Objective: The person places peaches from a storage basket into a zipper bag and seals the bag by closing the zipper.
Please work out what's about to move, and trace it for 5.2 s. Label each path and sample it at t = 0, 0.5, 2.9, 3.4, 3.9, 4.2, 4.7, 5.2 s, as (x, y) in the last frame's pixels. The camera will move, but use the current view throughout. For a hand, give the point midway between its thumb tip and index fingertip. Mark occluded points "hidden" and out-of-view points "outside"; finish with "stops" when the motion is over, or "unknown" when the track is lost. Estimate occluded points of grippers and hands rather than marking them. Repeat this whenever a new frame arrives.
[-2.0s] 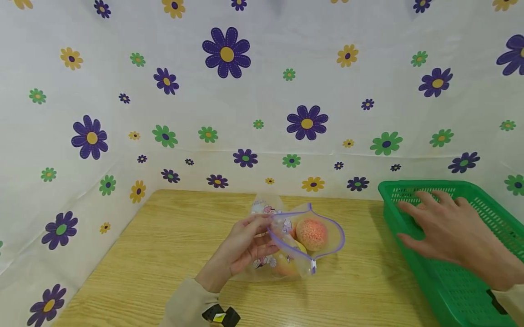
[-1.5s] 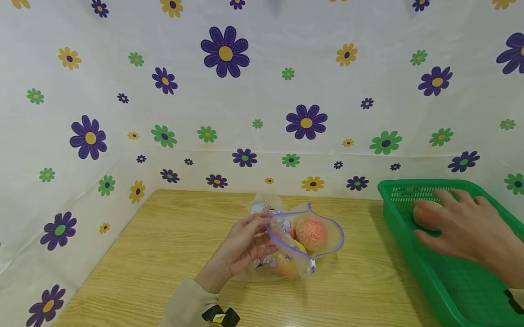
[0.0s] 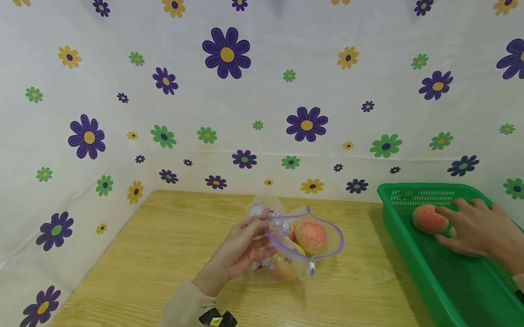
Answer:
pink and yellow peach: (458, 231) (460, 232) hidden hidden (463, 239) stops
left hand: (260, 215) (260, 216) (262, 203) (262, 204) stops

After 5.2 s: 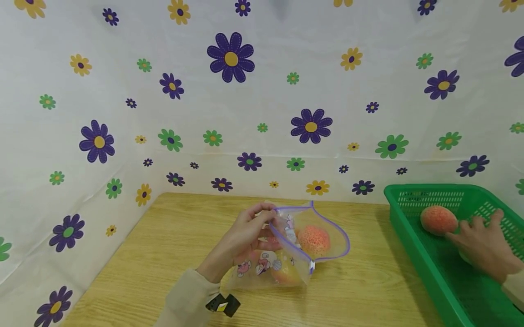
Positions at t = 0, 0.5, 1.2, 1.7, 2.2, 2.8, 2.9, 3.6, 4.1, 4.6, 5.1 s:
pink and yellow peach: (473, 245) hidden hidden hidden hidden (455, 206) (452, 204) (439, 197) (427, 197) (416, 200) (401, 204)
right hand: (442, 232) (439, 230) (443, 226) (440, 222) (435, 220) (424, 210) (421, 209) (420, 204) (406, 205) (396, 208) (382, 211)

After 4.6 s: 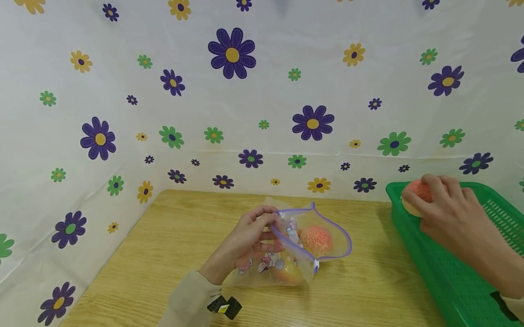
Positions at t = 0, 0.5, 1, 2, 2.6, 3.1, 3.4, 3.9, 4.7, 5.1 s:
pink and yellow peach: (418, 198) (404, 201) (394, 204) (365, 210) (345, 217) (327, 224) (318, 230) (320, 260) (318, 263) (314, 265)
left hand: (269, 212) (270, 212) (270, 212) (270, 212) (270, 212) (271, 212) (272, 212) (280, 218) (289, 225) (290, 226)
right hand: (398, 206) (384, 209) (374, 210) (345, 218) (327, 225) (310, 231) (303, 237) (300, 262) (301, 263) (296, 262)

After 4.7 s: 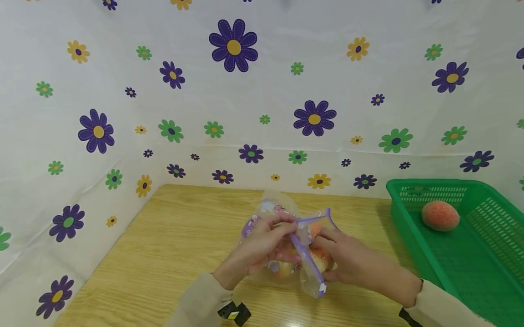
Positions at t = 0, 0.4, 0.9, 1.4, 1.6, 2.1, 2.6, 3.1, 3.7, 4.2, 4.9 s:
clear printed zipper bag with purple seal: (287, 245) (286, 244) (287, 244) (296, 248) (297, 249) (299, 249) (289, 240) (288, 240) (287, 241) (286, 242) (284, 235)
pink and yellow peach: (318, 260) (314, 261) (314, 262) (311, 266) (307, 267) (307, 267) hidden hidden hidden hidden hidden
left hand: (289, 222) (290, 222) (286, 224) (280, 222) (273, 222) (268, 225) (254, 224) (281, 218) (302, 220) (309, 227) (299, 212)
right hand: (301, 259) (295, 258) (305, 256) (313, 256) (321, 251) (336, 232) (362, 221) (383, 215) (403, 206) (417, 205) (414, 211)

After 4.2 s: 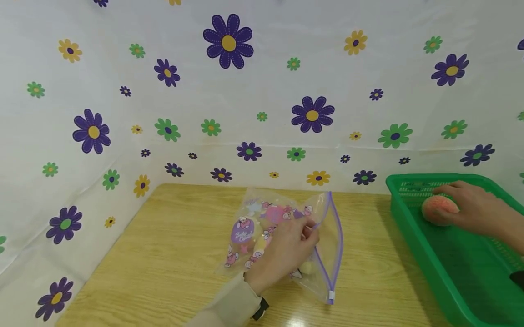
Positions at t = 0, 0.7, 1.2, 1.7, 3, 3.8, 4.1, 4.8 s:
pink and yellow peach: (440, 210) (438, 210) (437, 210) (441, 214) (441, 213) (439, 201) (429, 198) (390, 212)
left hand: (307, 225) (298, 210) (292, 210) (295, 218) (298, 224) (296, 224) (295, 217) (300, 218)
right hand: (417, 200) (414, 207) (415, 208) (416, 210) (417, 211) (414, 204) (407, 204) (370, 217)

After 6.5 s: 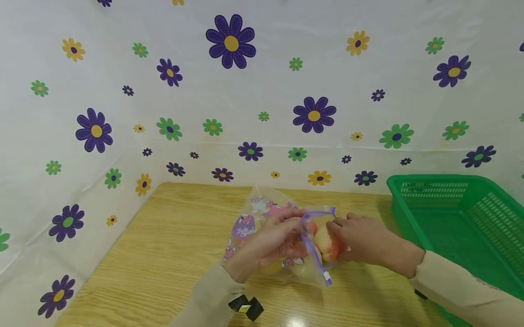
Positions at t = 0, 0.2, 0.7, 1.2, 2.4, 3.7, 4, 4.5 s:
clear printed zipper bag with purple seal: (283, 238) (283, 238) (285, 238) (307, 228) (299, 219) (288, 221) (292, 220) (295, 221)
pink and yellow peach: hidden hidden hidden (298, 250) (276, 240) (260, 222) (263, 225) (267, 229)
pink and yellow peach: (330, 241) (330, 243) (330, 244) (334, 238) (310, 223) (289, 247) (296, 246) (305, 247)
left hand: (297, 217) (296, 217) (297, 215) (277, 185) (264, 221) (238, 175) (234, 176) (231, 175)
right hand: (320, 241) (323, 235) (322, 216) (332, 198) (339, 184) (325, 202) (333, 191) (339, 181)

